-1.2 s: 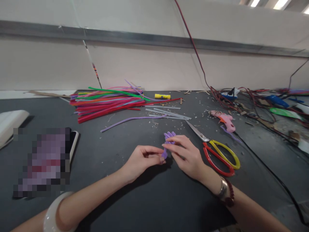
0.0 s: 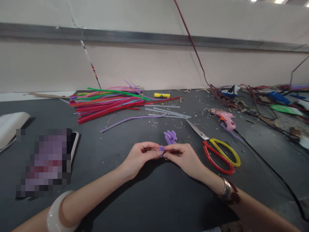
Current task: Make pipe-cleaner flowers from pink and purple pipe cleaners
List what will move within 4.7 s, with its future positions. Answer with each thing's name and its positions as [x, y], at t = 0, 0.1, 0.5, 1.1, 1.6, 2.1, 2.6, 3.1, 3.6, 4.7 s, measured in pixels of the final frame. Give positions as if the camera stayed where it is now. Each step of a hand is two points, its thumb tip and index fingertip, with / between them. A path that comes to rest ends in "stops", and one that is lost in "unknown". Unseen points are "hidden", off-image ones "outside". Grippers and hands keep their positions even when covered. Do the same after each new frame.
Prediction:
short folded purple pipe-cleaner piece: [162, 150] [161, 150] [163, 150] [162, 149] [164, 149] [163, 150] [161, 148] [168, 148] [168, 144] [168, 144]
left hand: [163, 153]/[163, 149] [162, 152]/[162, 149] [163, 152]/[162, 149] [163, 153]/[164, 151] [162, 150]/[163, 151] [162, 152]/[163, 149] [159, 147]/[160, 145] [163, 147]/[167, 149] [155, 140]/[163, 141] unknown
right hand: [164, 155]/[159, 150] [163, 156]/[158, 150] [161, 157]/[160, 154] [166, 153]/[161, 152] [165, 151]/[161, 154] [165, 154]/[163, 158] [179, 134]/[176, 137] [172, 143]/[176, 141] [178, 137]/[179, 139] [179, 136]/[173, 134]

